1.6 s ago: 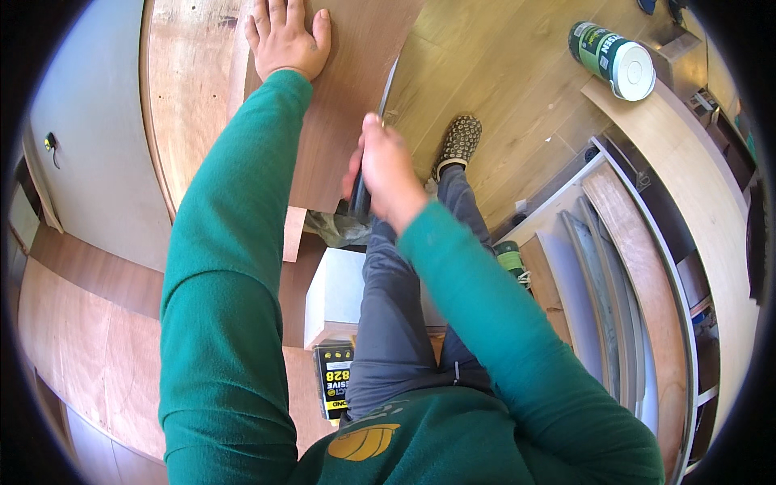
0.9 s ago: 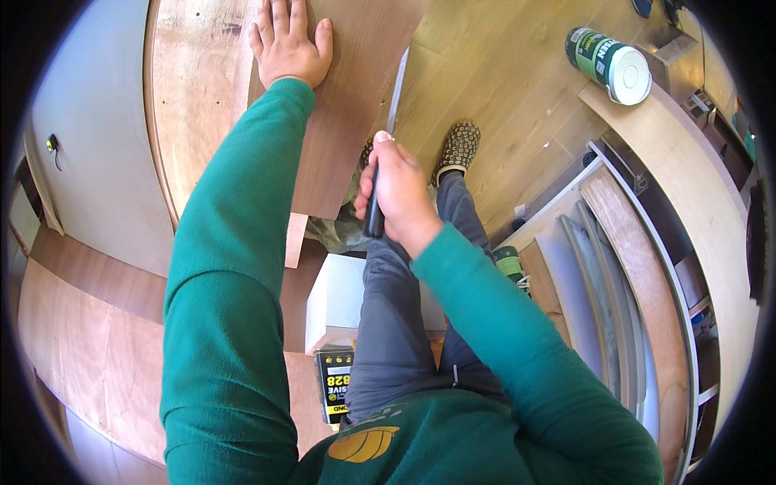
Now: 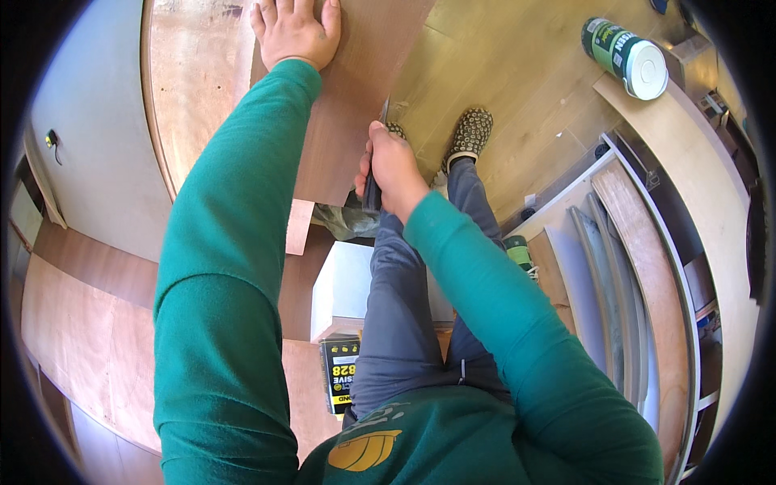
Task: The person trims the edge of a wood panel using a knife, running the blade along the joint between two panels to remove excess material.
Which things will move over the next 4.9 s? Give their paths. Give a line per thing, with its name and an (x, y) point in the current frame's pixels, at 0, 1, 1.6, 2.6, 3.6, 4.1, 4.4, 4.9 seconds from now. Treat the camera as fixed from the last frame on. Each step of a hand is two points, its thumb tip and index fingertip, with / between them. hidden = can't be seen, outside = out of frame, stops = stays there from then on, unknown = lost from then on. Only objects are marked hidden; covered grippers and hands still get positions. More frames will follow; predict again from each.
black-handled knife: (380, 143) (382, 175) (370, 167) (396, 123) (364, 177) (366, 178) (376, 188) (367, 188)
right hand: (379, 124)/(368, 147) (375, 162)/(364, 189) (366, 144)/(359, 166) (377, 138)/(382, 119) (353, 165)/(351, 179) (354, 169)/(356, 179) (360, 177)/(358, 187) (352, 184)/(353, 196)

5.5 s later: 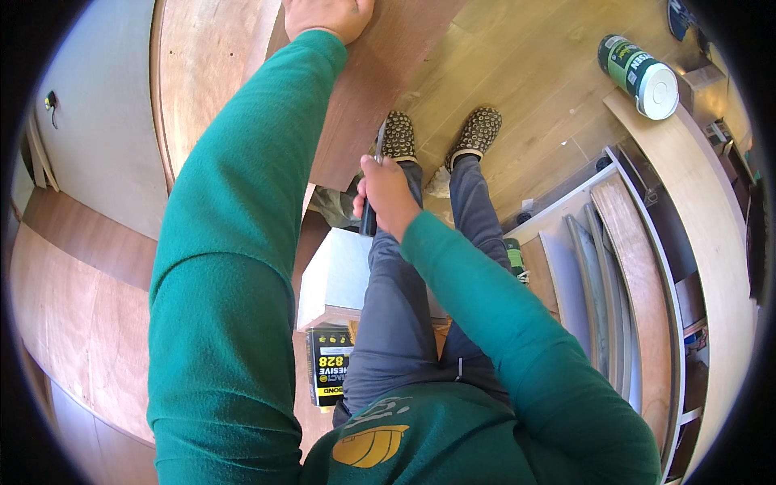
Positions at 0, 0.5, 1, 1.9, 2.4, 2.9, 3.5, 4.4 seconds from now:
black-handled knife: (377, 166) (379, 170) (484, 186) (555, 236) (557, 218) (561, 218) (557, 214) (409, 150)
long brown wood panel: (378, 63) (378, 63) (378, 63) outside outside outside outside (364, 86)
right hand: (367, 157)/(364, 169) (368, 164)/(365, 175) (465, 204)/(474, 209) (539, 256)/(544, 258) (539, 241)/(546, 243) (544, 237)/(550, 238) (542, 234)/(549, 235) (404, 130)/(398, 152)

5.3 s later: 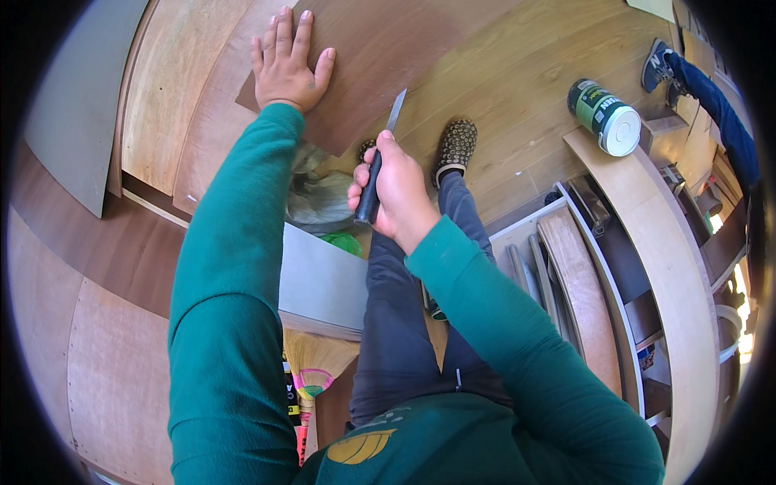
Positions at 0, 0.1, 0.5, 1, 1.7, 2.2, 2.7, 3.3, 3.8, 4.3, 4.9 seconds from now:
black-handled knife: (383, 148) (381, 145) (373, 138) (400, 147) (376, 148) (370, 145) (402, 119) (374, 159) (363, 146) (365, 156) (356, 160)
right hand: (388, 133)/(369, 156) (385, 130)/(368, 153) (379, 116)/(363, 134) (405, 135)/(389, 151) (382, 130)/(365, 151) (377, 121)/(362, 140) (382, 111)/(393, 100) (376, 145)/(359, 168) (369, 119)/(356, 138) (368, 134)/(357, 154) (355, 142)/(344, 162)

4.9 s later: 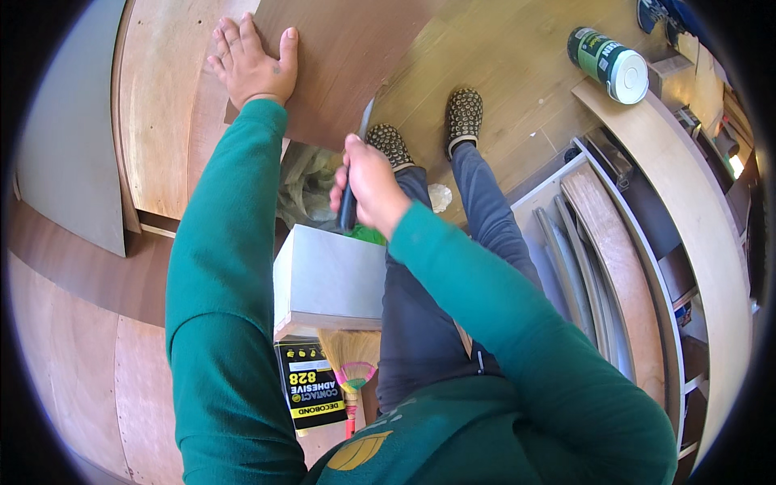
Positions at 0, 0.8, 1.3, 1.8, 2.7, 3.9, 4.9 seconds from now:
black-handled knife: (358, 153) (380, 111) (366, 156) (351, 169) (350, 172) (350, 181) (343, 189)
right hand: (353, 135)/(346, 157) (355, 120)/(369, 104) (355, 151)/(352, 164) (354, 153)/(337, 181) (350, 156)/(336, 184) (353, 169)/(339, 199) (343, 170)/(335, 197)

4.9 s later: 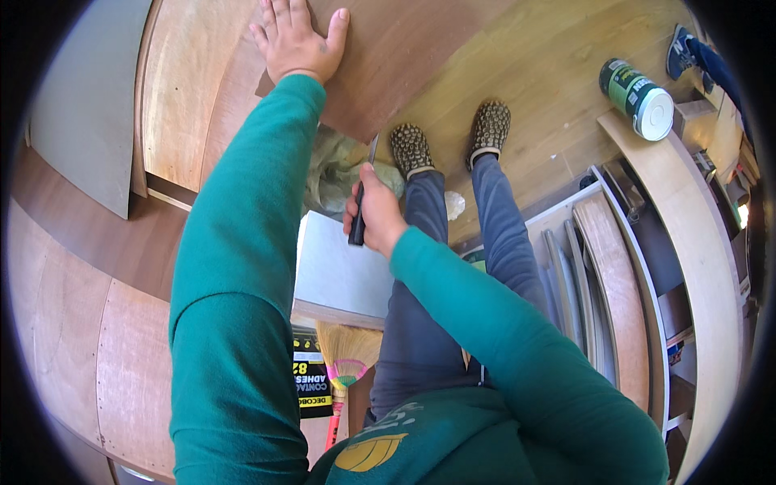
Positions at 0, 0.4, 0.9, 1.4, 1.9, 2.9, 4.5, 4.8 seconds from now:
black-handled knife: (366, 182) (352, 188) (386, 136) (386, 137) (405, 135) (413, 140) (359, 194) (360, 190)
right hand: (368, 163)/(357, 189) (351, 160)/(345, 185) (367, 145)/(368, 139) (368, 145)/(367, 146) (380, 146)/(383, 137) (407, 131)/(395, 152) (351, 176)/(346, 195) (352, 176)/(346, 191)

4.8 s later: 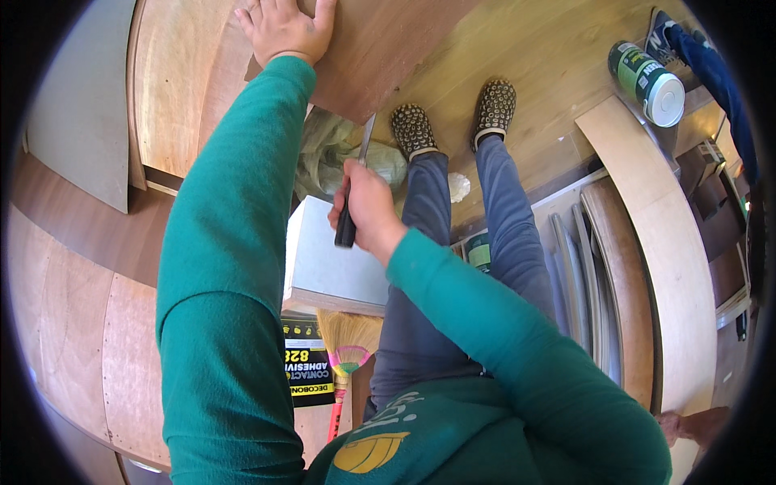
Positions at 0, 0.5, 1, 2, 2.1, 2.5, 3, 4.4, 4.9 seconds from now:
black-handled knife: (358, 173) (372, 163) (361, 158) (382, 159) (402, 142) (400, 118) (501, 103) (586, 241) (651, 216)
right hand: (349, 158)/(344, 175) (362, 152)/(357, 172) (354, 142)/(347, 158) (366, 149)/(366, 154) (375, 144)/(380, 136) (375, 121)/(388, 105) (479, 115)/(471, 104) (574, 249)/(578, 249) (631, 230)/(634, 227)

